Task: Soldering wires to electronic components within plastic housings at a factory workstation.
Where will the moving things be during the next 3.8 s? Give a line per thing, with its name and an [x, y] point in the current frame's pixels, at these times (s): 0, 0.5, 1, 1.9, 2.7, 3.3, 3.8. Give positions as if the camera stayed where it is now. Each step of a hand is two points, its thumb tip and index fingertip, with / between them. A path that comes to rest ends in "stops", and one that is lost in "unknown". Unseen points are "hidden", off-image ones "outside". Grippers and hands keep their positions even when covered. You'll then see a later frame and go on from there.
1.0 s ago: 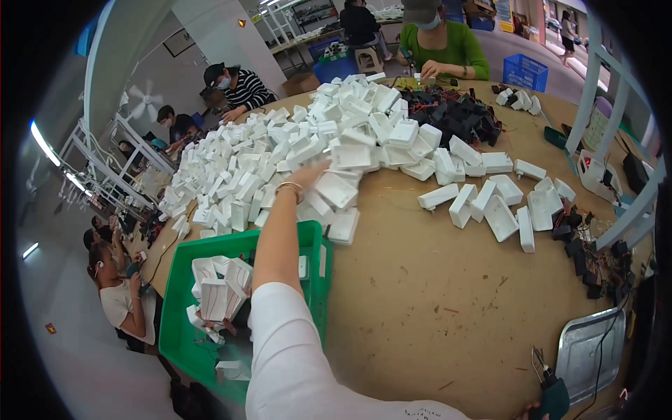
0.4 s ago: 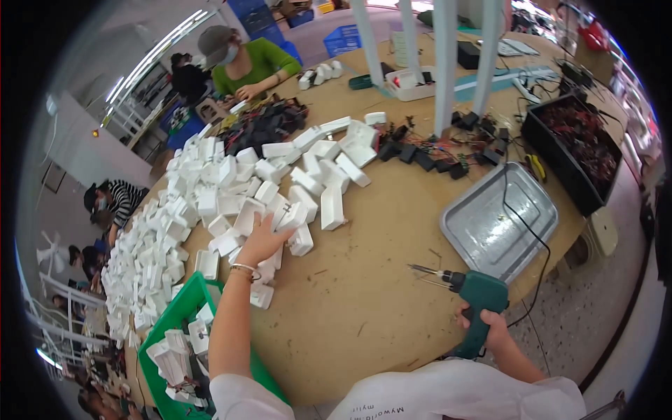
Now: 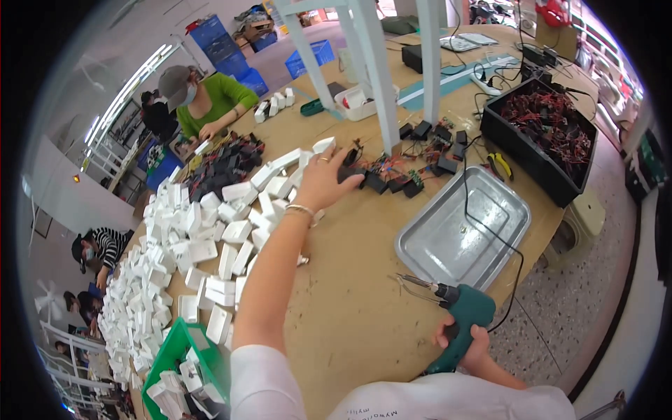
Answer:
white plastic housing: hidden hidden [242, 331] [290, 336] [264, 298] [286, 308] [331, 335]
bunch of black modules with wires: [380, 176] [368, 213] [350, 254] stops
left hand: [356, 178]/[342, 152] [386, 239]/[374, 218] [288, 301]/[271, 292] [269, 337]/[262, 332] [275, 288]/[259, 305] [284, 318]/[252, 300] [342, 344]/[319, 324]
right hand: [476, 329]/[445, 324] [477, 327]/[448, 321] [480, 318]/[452, 310] [478, 316]/[452, 306] [472, 318]/[448, 308] [473, 316]/[448, 308] [477, 325]/[448, 313]

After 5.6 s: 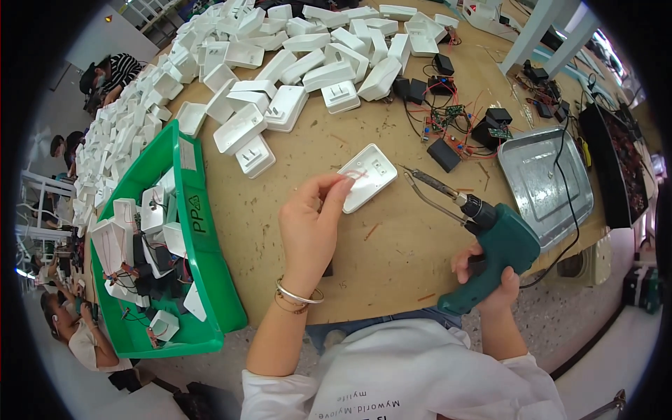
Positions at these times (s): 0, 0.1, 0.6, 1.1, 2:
green soldering gun: [508, 239] [511, 235] [506, 270] [498, 263] [493, 266]
white plastic housing: [366, 176] [366, 176] [399, 186] [399, 192] [403, 191]
black module with wired circuit board: [328, 268] [340, 263] [326, 255] stops
left hand: [348, 186]/[344, 182] [349, 185]/[342, 180] [391, 211]/[390, 208] [391, 215]/[391, 211] [390, 217]/[395, 211]
right hand: [515, 270]/[473, 247] [518, 266]/[474, 246] [502, 300]/[481, 264] [487, 293]/[475, 259] [475, 298]/[469, 265]

